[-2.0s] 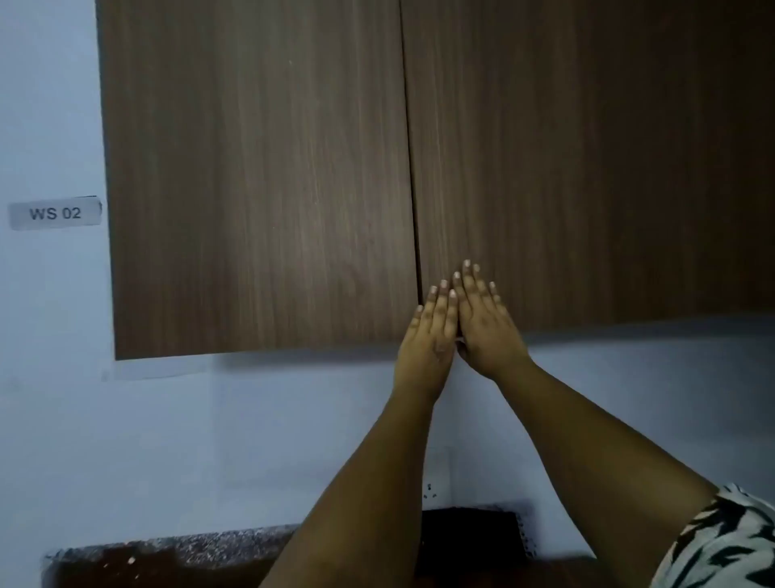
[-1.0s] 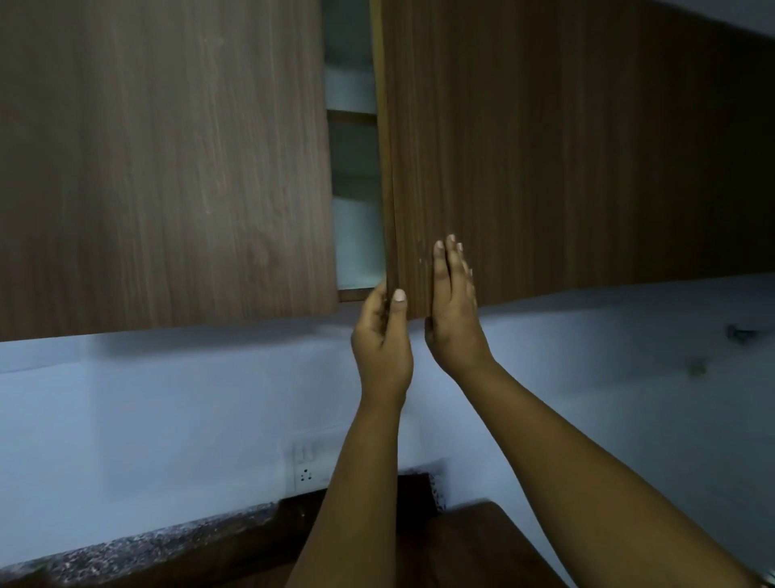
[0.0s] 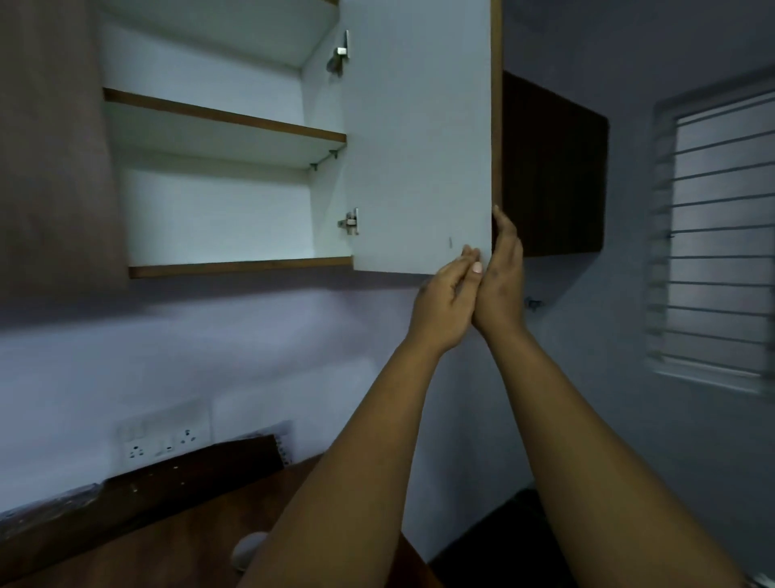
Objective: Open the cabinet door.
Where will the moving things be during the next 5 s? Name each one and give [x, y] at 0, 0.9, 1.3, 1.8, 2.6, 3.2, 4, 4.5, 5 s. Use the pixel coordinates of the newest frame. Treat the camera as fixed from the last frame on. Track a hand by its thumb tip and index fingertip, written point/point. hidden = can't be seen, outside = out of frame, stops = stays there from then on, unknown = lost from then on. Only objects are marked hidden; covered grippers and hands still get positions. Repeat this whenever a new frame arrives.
wooden cabinet door: [423, 136] [386, 150] stops
wooden cabinet door: [58, 145] [58, 145] [58, 145] [58, 145] outside hidden hidden hidden outside
left hand: [475, 265]/[475, 251] [408, 270]/[379, 222] [205, 286]/[160, 226] [67, 291]/[61, 232] [65, 296]/[41, 241] outside unknown
right hand: [474, 244]/[499, 208] [443, 257]/[448, 198] [266, 256]/[257, 205] [100, 230]/[139, 206] [76, 219]/[98, 217] outside unknown

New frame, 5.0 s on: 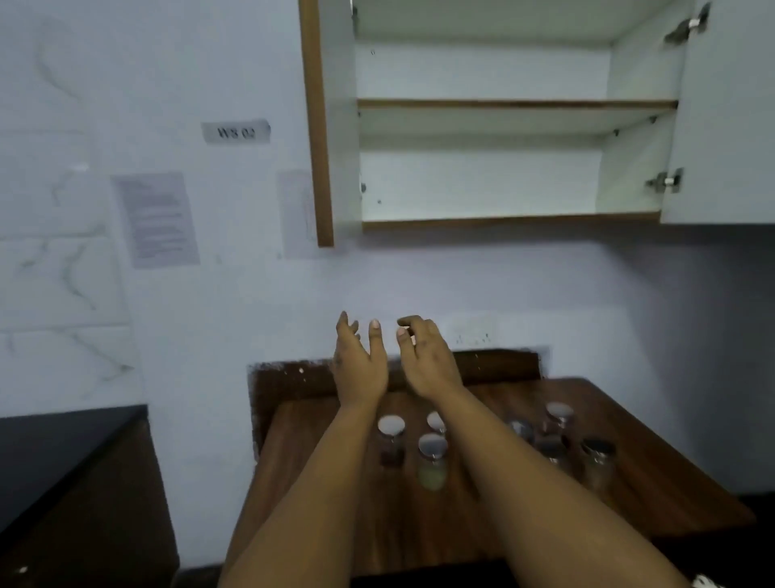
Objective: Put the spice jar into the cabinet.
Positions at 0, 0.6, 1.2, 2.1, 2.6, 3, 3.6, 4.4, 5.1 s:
silver-lidded jar of green fennel: [432, 462] [432, 462] [439, 455] [423, 341] [425, 319] [428, 309] [420, 295] [401, 201] [378, 206]
left hand: [374, 321]/[345, 309] [450, 457]/[422, 438] [424, 448]/[403, 434] [433, 359]/[410, 341] [430, 334]/[418, 325] [434, 327]/[416, 313] [424, 312]/[406, 291] [394, 218]/[386, 206] [395, 228]/[386, 228]
right hand: [401, 327]/[398, 322] [498, 444]/[499, 441] [430, 464]/[435, 439] [414, 326]/[426, 328] [421, 303]/[430, 310] [429, 297]/[432, 299] [422, 280]/[419, 282] [397, 185]/[406, 173] [376, 194]/[388, 181]

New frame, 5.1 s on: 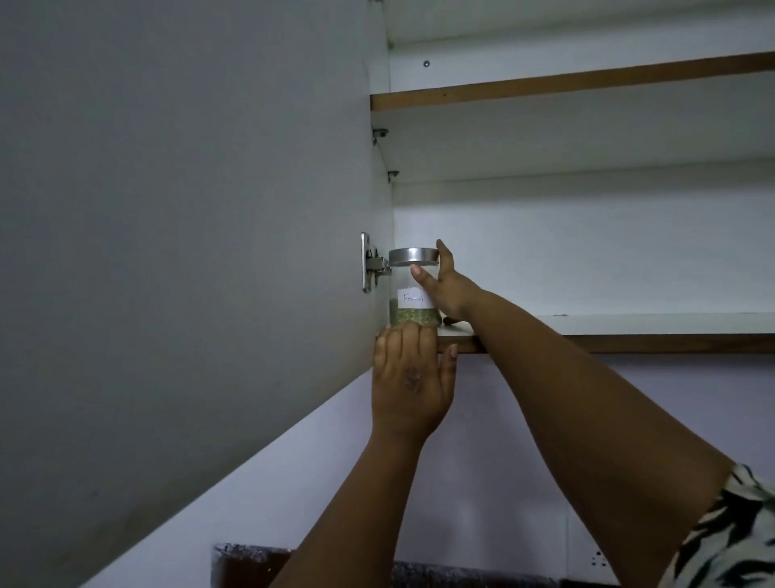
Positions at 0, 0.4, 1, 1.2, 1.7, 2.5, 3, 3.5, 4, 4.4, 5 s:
left hand: [443, 342]/[427, 337] [444, 341]/[427, 335] [444, 343]/[424, 338] [444, 342]/[425, 337] [443, 347]/[422, 338] [455, 413]/[436, 361] outside outside outside outside outside
right hand: [411, 267]/[439, 243] [410, 277]/[434, 250] [407, 281]/[440, 253] [406, 282]/[441, 251] [414, 303]/[440, 258] [513, 421]/[510, 357] outside outside outside outside outside

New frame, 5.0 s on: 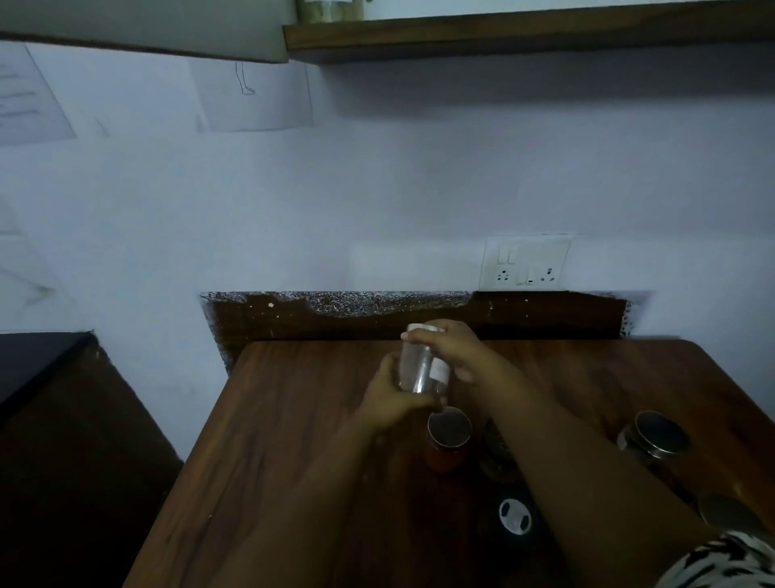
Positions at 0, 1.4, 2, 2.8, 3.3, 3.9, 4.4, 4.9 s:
silver-lidded jar of cloves: [424, 363] [508, 366] [510, 246] outside outside outside stops
left hand: [440, 401]/[412, 358] [509, 439]/[488, 373] [535, 313]/[480, 239] outside [382, 16]/[383, 33] [386, 21]/[386, 30] [387, 29]/[385, 33] [415, 124]/[379, 50]
right hand: [401, 340]/[410, 335] [544, 325]/[492, 303] [564, 173]/[521, 178] outside outside outside outside [528, 89]/[542, 28]

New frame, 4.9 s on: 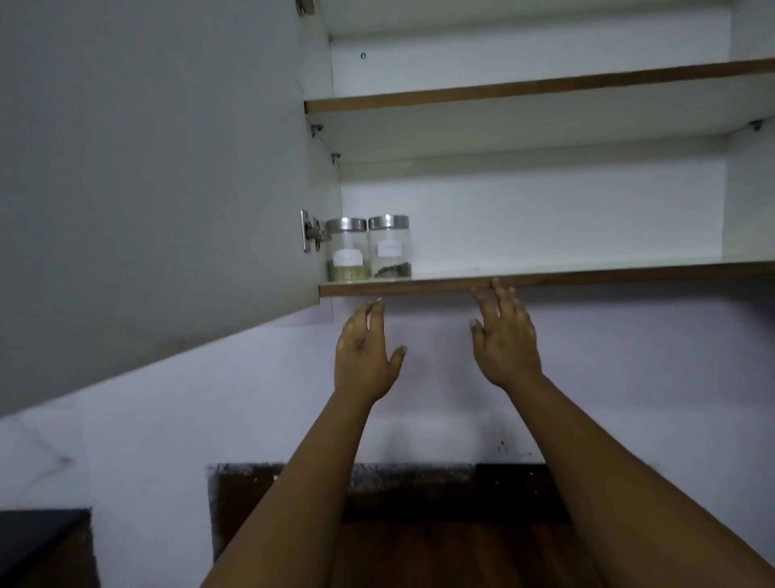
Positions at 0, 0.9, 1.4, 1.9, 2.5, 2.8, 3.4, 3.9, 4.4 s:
gray-lidded jar of black pepper: hidden outside outside outside outside outside [536, 500] [461, 232] [442, 248]
left hand: [402, 344]/[378, 302] outside outside outside outside outside [511, 519]/[475, 465] [450, 259]/[422, 227] [381, 278]/[382, 285]
right hand: [477, 322]/[479, 289] outside outside outside [513, 576]/[500, 582] [532, 553]/[512, 555] [545, 433]/[518, 421] [474, 197]/[474, 182] [451, 227]/[459, 216]

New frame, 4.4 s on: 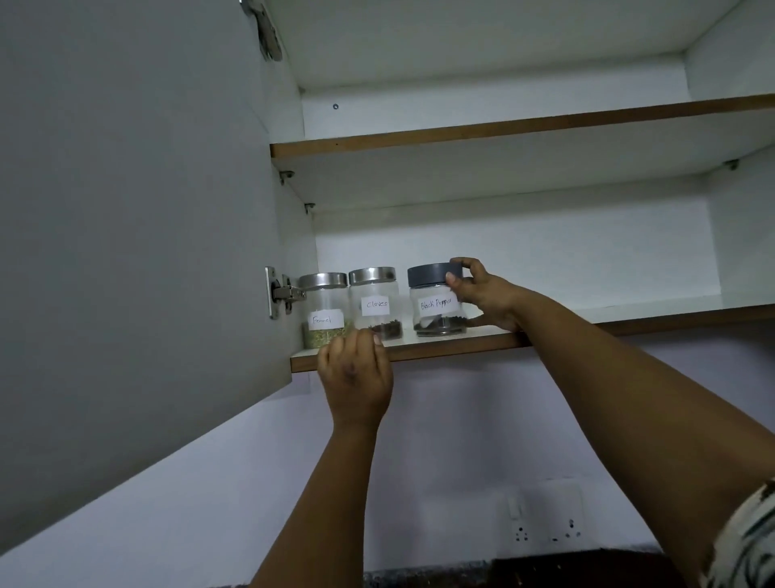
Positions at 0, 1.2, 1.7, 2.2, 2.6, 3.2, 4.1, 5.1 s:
silver-lidded jar of red chilli powder: outside outside outside outside outside outside outside [532, 499]
left hand: [367, 340]/[368, 347] [375, 345]/[373, 347] [406, 516]/[385, 474] outside outside outside outside [548, 544]/[500, 489]
right hand: [445, 274]/[450, 262] [456, 302]/[469, 299] [487, 522]/[496, 473] outside outside outside outside [560, 445]/[522, 454]

